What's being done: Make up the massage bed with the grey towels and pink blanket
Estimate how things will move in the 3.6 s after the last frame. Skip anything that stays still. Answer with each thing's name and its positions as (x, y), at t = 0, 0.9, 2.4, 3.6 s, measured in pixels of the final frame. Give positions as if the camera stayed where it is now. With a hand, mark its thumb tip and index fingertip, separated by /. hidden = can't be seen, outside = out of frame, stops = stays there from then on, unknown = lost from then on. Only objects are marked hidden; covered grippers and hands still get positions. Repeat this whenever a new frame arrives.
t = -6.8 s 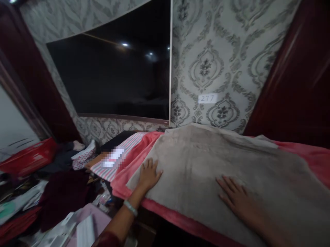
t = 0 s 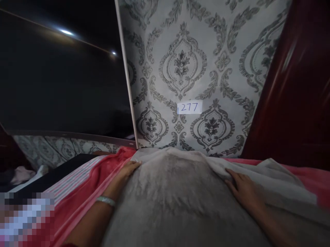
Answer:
large grey towel: (178, 202) (193, 207) (199, 203) outside
right hand: (227, 178)/(226, 169) (236, 170)/(231, 164) (279, 161)/(273, 153) outside

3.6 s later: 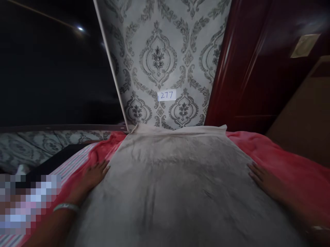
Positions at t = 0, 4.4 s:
large grey towel: (175, 189) (170, 182)
left hand: (107, 166)/(108, 161) (118, 156)/(116, 153)
right hand: (250, 172)/(246, 164) (253, 168)/(260, 163)

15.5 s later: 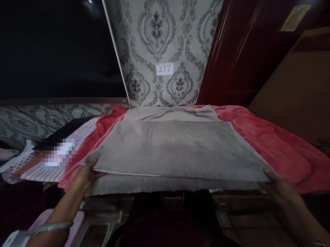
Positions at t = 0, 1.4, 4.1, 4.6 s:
left hand: (100, 163)/(99, 159) (91, 154)/(87, 149) (120, 117)/(119, 122) (118, 121)/(117, 125)
right hand: (261, 170)/(253, 165) (258, 158)/(258, 160) (226, 121)/(227, 124) unknown

